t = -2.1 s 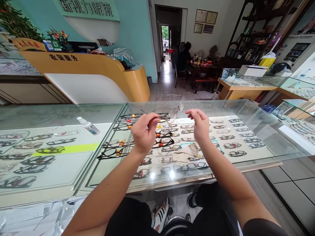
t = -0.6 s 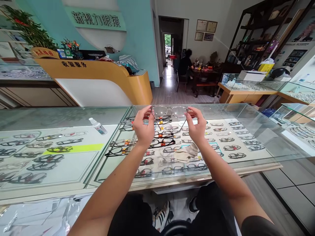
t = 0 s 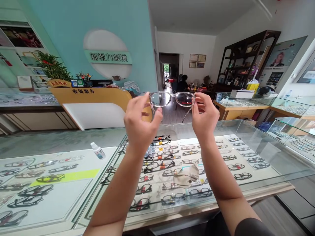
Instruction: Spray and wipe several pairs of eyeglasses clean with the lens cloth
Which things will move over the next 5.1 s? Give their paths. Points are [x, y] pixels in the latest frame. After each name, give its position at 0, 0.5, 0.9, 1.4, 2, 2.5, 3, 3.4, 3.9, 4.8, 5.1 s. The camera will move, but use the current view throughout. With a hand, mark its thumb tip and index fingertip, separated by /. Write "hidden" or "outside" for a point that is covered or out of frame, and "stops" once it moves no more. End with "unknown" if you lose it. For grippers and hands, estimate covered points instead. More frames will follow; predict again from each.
clear-framed eyeglasses: [173, 100] [168, 103] [167, 104] [168, 104] [169, 104] [168, 104] [168, 104] [169, 105] [170, 104] stops
left hand: [161, 110]/[152, 93] [162, 111]/[152, 99] [163, 111]/[151, 100] [164, 112]/[152, 100] [164, 111]/[153, 100] [165, 111]/[152, 100] [166, 111]/[150, 100] [165, 110]/[152, 103] [166, 112]/[154, 102] stops
right hand: [196, 102]/[193, 95] [185, 108]/[185, 99] [176, 111]/[183, 99] [177, 111]/[184, 99] [177, 111]/[184, 99] [176, 111]/[182, 100] [176, 111]/[181, 103] [177, 110]/[185, 103] [178, 111]/[186, 98] [178, 110]/[187, 94] [178, 110]/[187, 97]

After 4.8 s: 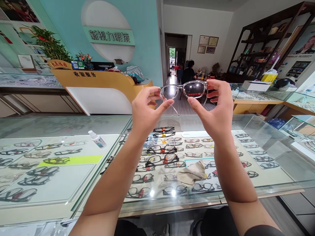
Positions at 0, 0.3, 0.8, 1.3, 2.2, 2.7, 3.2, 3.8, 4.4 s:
clear-framed eyeglasses: [182, 90] [181, 91] [177, 91] [178, 89] [183, 102] [173, 125] stops
left hand: [175, 102]/[162, 91] [174, 101]/[161, 90] [175, 102]/[156, 85] [173, 102]/[154, 81] [175, 118]/[153, 93] [169, 135]/[154, 121] [171, 138]/[156, 120] stops
right hand: [190, 99]/[203, 78] [190, 99]/[202, 82] [187, 101]/[197, 86] [188, 101]/[201, 81] [214, 100]/[210, 94] [194, 123]/[193, 120] [192, 123]/[191, 120] [192, 123]/[188, 121] [192, 124]/[188, 123]

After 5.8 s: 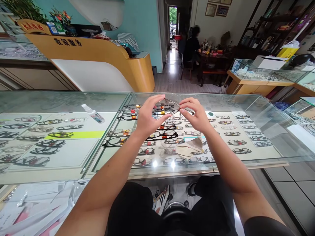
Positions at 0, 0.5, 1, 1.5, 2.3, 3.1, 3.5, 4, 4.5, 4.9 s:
clear-framed eyeglasses: [170, 107] [169, 107] [169, 108] [169, 109] [174, 105] [133, 121] [130, 120] [162, 119] [161, 124] [158, 120]
left hand: [174, 117]/[166, 98] [172, 117]/[163, 96] [170, 118]/[162, 94] [160, 108]/[164, 95] [175, 112]/[174, 112] [135, 123]/[132, 120] [132, 123]/[131, 121] [161, 123]/[158, 123] [164, 127]/[159, 127] [156, 124]/[154, 124]
right hand: [179, 110]/[178, 112] [178, 111]/[178, 113] [177, 112]/[178, 116] [176, 113]/[176, 116] [174, 113]/[172, 111] [177, 113]/[184, 120] [177, 114]/[184, 120] [168, 121]/[169, 108] [168, 122]/[172, 113] [167, 123]/[171, 111]

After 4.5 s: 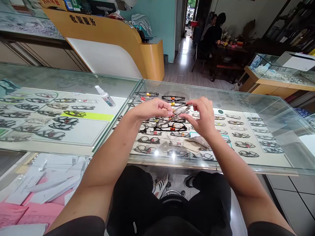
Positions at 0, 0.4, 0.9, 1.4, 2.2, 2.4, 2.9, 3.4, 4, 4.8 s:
clear-framed eyeglasses: [175, 115] [170, 110] [141, 110] [138, 113] [140, 115] [139, 112] stops
black-framed eyeglasses with orange tag: [143, 104] [143, 104] [143, 104] [143, 104] [143, 104] [143, 104] [144, 106] [174, 87] [190, 97] [187, 98]
left hand: [175, 118]/[169, 118] [167, 115]/[164, 114] [140, 111]/[141, 109] [138, 114]/[141, 111] [137, 114]/[142, 112] [138, 111]/[142, 108] [144, 107]/[144, 104] [163, 96]/[160, 94] [185, 106]/[180, 105] [180, 103]/[175, 104]
right hand: [180, 113]/[185, 105] [178, 115]/[184, 103] [185, 109]/[188, 110] [185, 110]/[188, 110] [184, 110]/[187, 111] [184, 110]/[187, 112] [184, 110]/[187, 112] [185, 108]/[186, 110] [183, 108]/[185, 113] [206, 94]/[205, 95]

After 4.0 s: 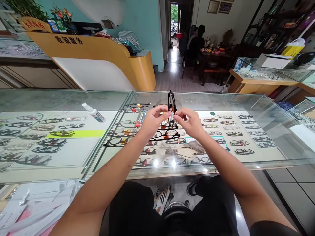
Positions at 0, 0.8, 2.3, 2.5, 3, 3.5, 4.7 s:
black-framed eyeglasses with orange tag: [171, 108] [170, 108] [159, 100] [169, 109] [174, 109] [180, 109] [183, 104]
small white spray bottle: [94, 113] [94, 113] [94, 113] [94, 113] [94, 113] hidden [156, 111]
left hand: [174, 114]/[170, 113] [170, 111]/[166, 113] [160, 103]/[156, 105] [171, 112]/[167, 112] [170, 110]/[171, 110] [99, 97]/[77, 100] [149, 95]/[152, 101]
right hand: [173, 116]/[176, 120] [193, 100]/[192, 101] [181, 110]/[185, 103] [170, 120]/[173, 108] [171, 120]/[170, 113] [176, 116]/[174, 108] [176, 113]/[175, 106]

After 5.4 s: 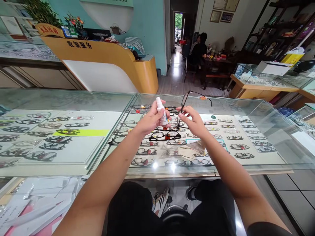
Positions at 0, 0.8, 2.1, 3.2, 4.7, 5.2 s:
black-framed eyeglasses with orange tag: [184, 107] [174, 116] [183, 109] [187, 105] [197, 99] [202, 97]
small white spray bottle: [161, 111] [161, 115] [147, 105] hidden [115, 110] [115, 110]
beige lens cloth: [192, 149] [192, 149] [192, 149] [192, 149] [203, 148] [188, 132]
left hand: [167, 109]/[165, 104] [163, 105]/[166, 117] [151, 100]/[152, 106] unknown
right hand: [179, 114]/[176, 112] [174, 124]/[169, 125] [183, 112]/[176, 110] [186, 109]/[180, 107] [195, 101]/[189, 99] [201, 98]/[194, 96]

